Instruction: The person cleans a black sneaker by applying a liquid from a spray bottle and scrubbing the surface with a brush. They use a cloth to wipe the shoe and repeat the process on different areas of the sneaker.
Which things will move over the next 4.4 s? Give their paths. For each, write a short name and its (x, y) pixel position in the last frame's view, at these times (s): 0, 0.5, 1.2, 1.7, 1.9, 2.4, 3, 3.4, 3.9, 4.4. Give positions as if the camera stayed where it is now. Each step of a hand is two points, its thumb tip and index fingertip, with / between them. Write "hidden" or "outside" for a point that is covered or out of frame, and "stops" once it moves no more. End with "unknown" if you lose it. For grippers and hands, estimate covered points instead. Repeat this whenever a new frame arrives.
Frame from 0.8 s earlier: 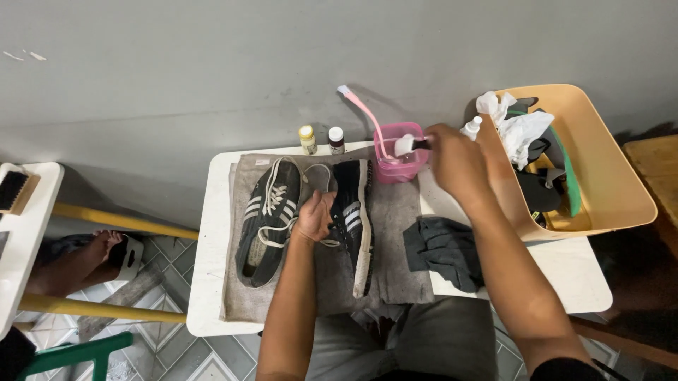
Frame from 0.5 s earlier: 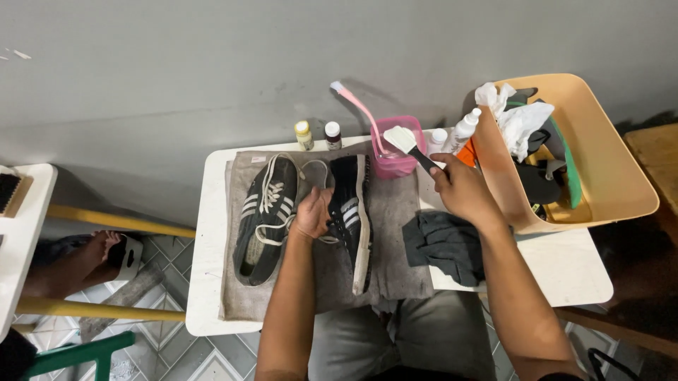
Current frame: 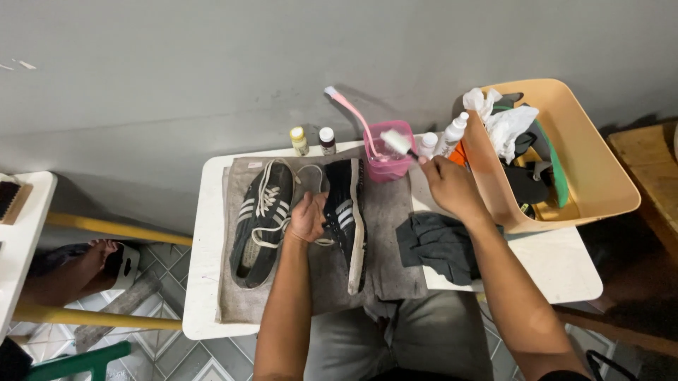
white brush with black handle: (409, 151) (381, 209) (363, 196) (363, 191) (363, 190) (365, 203) (367, 192) (368, 183) (408, 137) (408, 143)
left hand: (309, 187)/(343, 192) (308, 193)/(340, 200) (303, 189)/(344, 202) (295, 193)/(334, 207) (292, 193)/(337, 207) (292, 189)/(347, 199) (291, 187)/(348, 194) (290, 189)/(349, 196) (290, 186)/(345, 194) (318, 205)/(333, 212)
right hand: (422, 161)/(429, 180) (398, 204)/(413, 218) (374, 199)/(389, 204) (373, 197)/(388, 204) (372, 196)/(387, 203) (376, 200)/(388, 208) (378, 195)/(387, 206) (375, 188)/(381, 200) (411, 148)/(425, 139) (424, 149)/(427, 161)

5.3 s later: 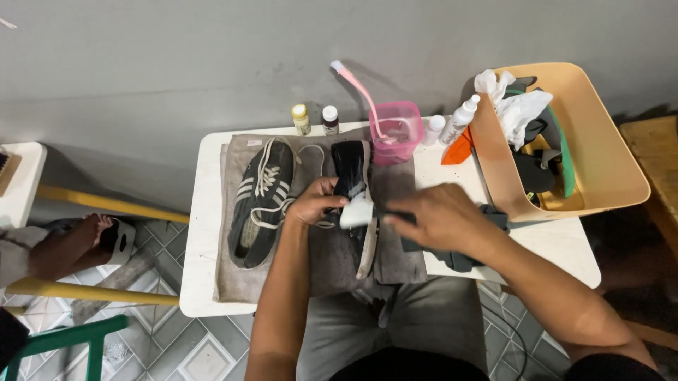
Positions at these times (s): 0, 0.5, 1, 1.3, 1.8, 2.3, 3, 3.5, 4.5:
white brush with black handle: (377, 212) (387, 205) (378, 223) (369, 223) (368, 184) (359, 205) (353, 207) (374, 239) (429, 116)
left hand: (348, 202)/(350, 192) (347, 201)/(351, 191) (347, 202)/(349, 193) (347, 203)/(351, 193) (336, 187)/(346, 180) (330, 182)/(331, 192) (331, 180)/(329, 188) (333, 181)/(331, 190) (327, 178)/(334, 182)
right hand: (392, 220)/(387, 211) (404, 214)/(399, 201) (395, 227)/(389, 219) (383, 225)/(377, 220) (381, 192)/(380, 182) (372, 211)/(369, 206) (363, 210)/(365, 208) (390, 238)/(382, 237) (435, 126)/(443, 113)

